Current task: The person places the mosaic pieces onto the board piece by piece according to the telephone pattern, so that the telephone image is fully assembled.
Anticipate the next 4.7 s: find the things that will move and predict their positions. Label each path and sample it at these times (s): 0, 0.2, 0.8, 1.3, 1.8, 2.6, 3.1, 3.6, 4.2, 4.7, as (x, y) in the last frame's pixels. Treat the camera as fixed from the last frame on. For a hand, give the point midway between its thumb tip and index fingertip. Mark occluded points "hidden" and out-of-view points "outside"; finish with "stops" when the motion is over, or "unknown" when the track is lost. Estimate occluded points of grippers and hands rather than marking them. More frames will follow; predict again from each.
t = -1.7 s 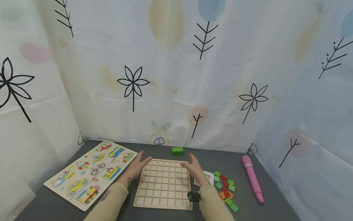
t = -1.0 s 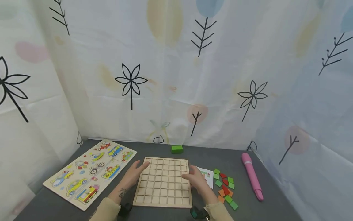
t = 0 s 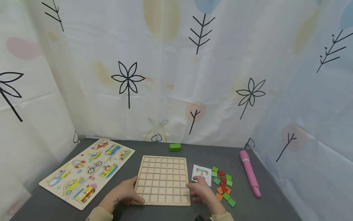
green square tile: (232, 203) (232, 203) (232, 203) (232, 203) (230, 201) (208, 178) (195, 164) (179, 169) (178, 171) (177, 171)
right hand: (189, 183) (189, 183) (216, 181) (233, 200) (233, 205) (229, 201) (195, 166) (178, 168) (178, 171) (178, 171)

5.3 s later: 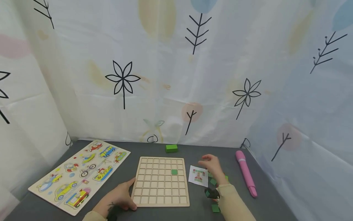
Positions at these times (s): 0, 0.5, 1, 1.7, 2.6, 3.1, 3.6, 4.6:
red quarter-circle tile: (218, 174) (218, 174) (216, 172) hidden (175, 165) stops
right hand: (200, 161) (220, 175) (217, 176) (201, 164) (175, 165) (174, 167) (174, 166) (212, 165)

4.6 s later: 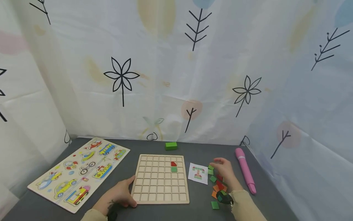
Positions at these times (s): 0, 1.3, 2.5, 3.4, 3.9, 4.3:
green square tile: (213, 179) (191, 158) (168, 164) stops
right hand: (212, 163) (190, 160) (166, 165) (196, 177) (215, 208) (216, 210)

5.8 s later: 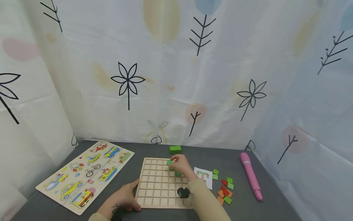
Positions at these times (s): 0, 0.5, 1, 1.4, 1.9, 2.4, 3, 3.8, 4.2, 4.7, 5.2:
light green square tile: (215, 177) (215, 177) (215, 177) (215, 177) (215, 177) (215, 177) (215, 177) (179, 160) (165, 164) (161, 166) (159, 166)
right hand: (168, 165) (166, 167) (164, 166) (172, 157) (204, 163) (216, 178) (216, 180) (178, 162) (165, 165) (160, 165) (158, 166)

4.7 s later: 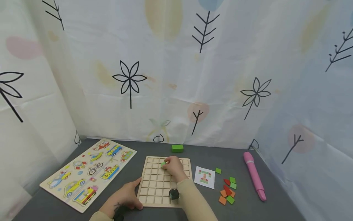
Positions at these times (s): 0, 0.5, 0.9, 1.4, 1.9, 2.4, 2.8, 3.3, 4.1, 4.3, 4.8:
red quarter-circle tile: (227, 182) (227, 182) (227, 182) (227, 181) (226, 180) (226, 179) (225, 179) (200, 173) (160, 163) (156, 164) (155, 165)
right hand: (162, 164) (160, 165) (164, 159) (200, 160) (225, 180) (225, 183) (224, 183) (203, 165) (160, 163) (156, 164) (155, 165)

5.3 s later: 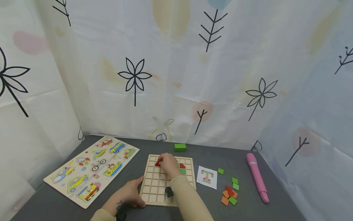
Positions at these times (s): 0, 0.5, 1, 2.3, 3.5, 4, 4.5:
green square tile: (233, 201) (233, 201) (233, 201) (233, 201) (191, 167) (164, 166) (159, 169)
right hand: (157, 163) (157, 162) (179, 155) (234, 205) (190, 169) (163, 167) (157, 170)

